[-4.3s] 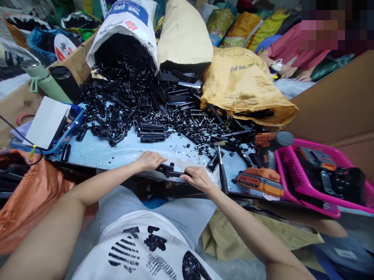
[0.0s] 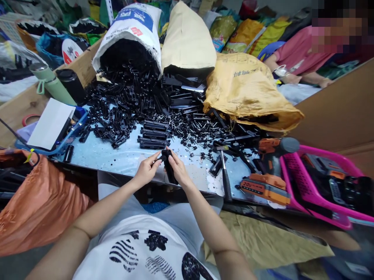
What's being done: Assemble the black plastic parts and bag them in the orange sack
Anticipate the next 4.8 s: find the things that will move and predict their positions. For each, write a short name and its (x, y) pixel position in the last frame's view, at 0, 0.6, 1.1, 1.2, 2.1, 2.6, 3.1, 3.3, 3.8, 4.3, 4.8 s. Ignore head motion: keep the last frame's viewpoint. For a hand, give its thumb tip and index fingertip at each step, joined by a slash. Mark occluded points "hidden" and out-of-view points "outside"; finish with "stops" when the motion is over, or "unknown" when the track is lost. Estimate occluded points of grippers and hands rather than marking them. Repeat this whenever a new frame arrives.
black plastic channel housing: (169, 167) (171, 167) (165, 167) (167, 169) (158, 167) (156, 168) (155, 168) (155, 169) (159, 166) stops
short black plastic link: (154, 152) (166, 160) hidden hidden hidden hidden hidden hidden hidden (148, 172) (147, 173)
long black plastic arm: hidden hidden hidden (219, 117) (177, 176) (180, 177) (180, 174) (180, 176) (183, 178) stops
right hand: (170, 156)/(167, 147) (170, 165)/(170, 150) (199, 134)/(202, 128) (212, 126)/(217, 120) (178, 180)/(181, 177) (179, 179)/(180, 176) (178, 176)/(181, 172) (179, 177)/(182, 173) (205, 158)/(206, 157) (181, 164)/(179, 164) (175, 173)/(171, 169)

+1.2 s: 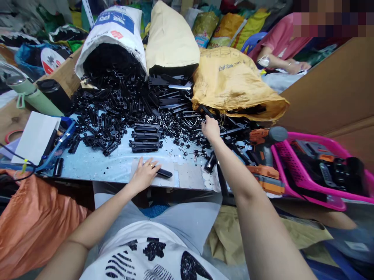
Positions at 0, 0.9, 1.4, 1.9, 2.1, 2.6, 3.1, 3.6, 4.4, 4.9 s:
black plastic channel housing: (161, 172) (152, 170) (150, 171) (149, 172) (149, 173) (153, 169) stops
long black plastic arm: (206, 114) (171, 178) (173, 179) (172, 176) (173, 178) (176, 179) (176, 179) (176, 179) (177, 178) (177, 175)
left hand: (153, 172)/(161, 166) (165, 179)/(163, 166) (165, 185)/(159, 169) (164, 181)/(158, 170) (164, 184)/(158, 172) (190, 154)/(191, 153) (137, 161)/(137, 161) (142, 165)/(140, 164) (165, 182)/(164, 171) (166, 182)/(164, 170)
right hand: (202, 123)/(206, 117) (172, 182)/(175, 178) (172, 182)/(174, 177) (171, 178)/(174, 174) (172, 179)/(175, 175) (197, 156)/(199, 154) (173, 166)/(172, 165) (168, 175)/(164, 172) (169, 181)/(167, 168) (170, 180)/(165, 171)

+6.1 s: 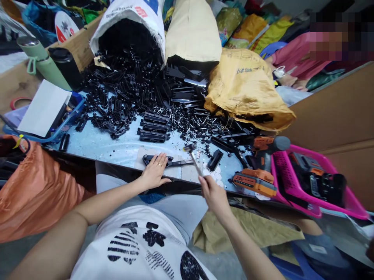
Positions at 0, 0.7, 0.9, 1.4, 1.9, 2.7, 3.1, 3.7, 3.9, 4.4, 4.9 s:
black plastic channel housing: (158, 159) (159, 159) (157, 160) (157, 162) (158, 159) (176, 229) (152, 146) stops
black plastic channel housing: (215, 160) (215, 160) (215, 160) (215, 160) (215, 160) (215, 160) (211, 160) (200, 152) (188, 155) (182, 152) (175, 173)
short black plastic link: hidden hidden hidden hidden hidden hidden hidden hidden hidden (126, 131) (147, 158)
hammer with black grip: (199, 172) (220, 169) stops
left hand: (170, 180)/(167, 159) (153, 172)/(145, 177) (154, 170)/(147, 173) (151, 168)/(147, 171) (164, 169)/(166, 158) (156, 231)/(175, 211) (164, 156)/(162, 141) (116, 134)/(116, 133) (116, 135)/(116, 133) (131, 133)/(128, 128) (142, 162)/(142, 158)
right hand: (200, 177)/(200, 182) (183, 156)/(184, 149) (162, 162)/(159, 153) (147, 162)/(142, 155) (175, 169)/(183, 161) (185, 207)/(162, 187) (201, 158)/(207, 157) (208, 157)/(206, 152) (196, 158)/(192, 153) (178, 155)/(183, 145) (180, 172)/(172, 167)

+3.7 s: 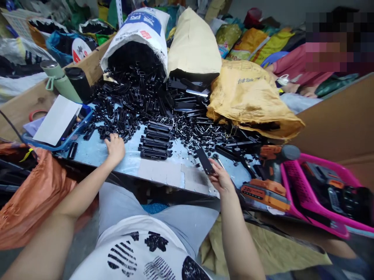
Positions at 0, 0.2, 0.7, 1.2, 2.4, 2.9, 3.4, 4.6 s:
black plastic channel housing: (205, 161) (192, 164) (186, 161) (179, 182) (176, 166) (170, 172) (168, 168) (163, 169)
short black plastic link: hidden hidden (131, 139) (150, 166) (168, 166) (158, 168) hidden hidden
left hand: (121, 142)/(122, 140) (121, 143)/(122, 141) (135, 141)/(132, 137) (146, 170)/(146, 166) (167, 168)/(171, 159) (161, 170)/(161, 158) (162, 168)/(169, 165) (175, 177)/(173, 168)
right hand: (212, 166)/(210, 160) (200, 167)/(196, 162) (182, 163)/(187, 153) (184, 181)/(175, 176) (172, 169)/(171, 155) (182, 159)/(183, 148) (238, 139)/(233, 139) (179, 184)/(183, 182)

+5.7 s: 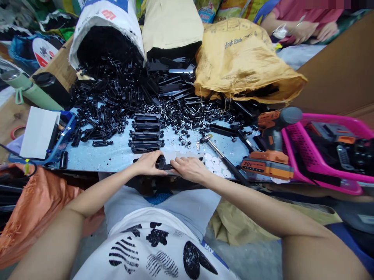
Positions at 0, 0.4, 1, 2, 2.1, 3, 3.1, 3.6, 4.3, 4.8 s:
black plastic channel housing: (152, 161) (151, 152) (150, 157) (149, 156) (149, 156) (152, 168) (152, 165) (164, 160) stops
long black plastic arm: (176, 165) (173, 158) (174, 161) (177, 161) (177, 160) (172, 172) (176, 168) (180, 167) (186, 169) (186, 169)
hammer with black grip: (223, 158) (223, 158) (223, 158) (221, 144) (243, 147) (215, 157) stops
left hand: (168, 173)/(164, 157) (161, 151)/(161, 146) (188, 180)/(184, 159) (192, 187)/(189, 162) (192, 188)/(188, 162) (161, 178)/(159, 159) (164, 176)/(163, 160) (177, 146)/(181, 143) (148, 151)/(148, 149) (147, 158)/(147, 158)
right hand: (171, 170)/(174, 165) (171, 161)/(173, 159) (175, 165)/(173, 159) (227, 153)/(216, 159) (229, 163)/(211, 163) (172, 173)/(173, 171) (178, 169)/(175, 168) (184, 165)/(186, 162) (190, 116)/(189, 112) (182, 143)/(180, 142)

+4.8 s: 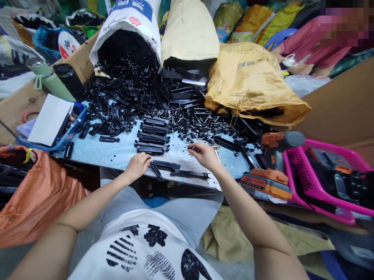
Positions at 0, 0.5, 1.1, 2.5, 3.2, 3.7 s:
black plastic channel housing: (166, 164) (167, 165) (166, 164) (165, 167) (164, 219) (163, 206)
long black plastic arm: (190, 174) (190, 174) (190, 174) (186, 172) (181, 225) hidden
left hand: (152, 159)/(152, 159) (156, 160)/(155, 158) (161, 172)/(155, 176) (178, 176)/(177, 166) (156, 194)/(156, 201) (144, 212)/(163, 182)
right hand: (189, 150)/(187, 148) (181, 165)/(180, 168) (156, 166)/(149, 158) (182, 176)/(179, 166) (187, 240)/(189, 211) (151, 170)/(150, 156)

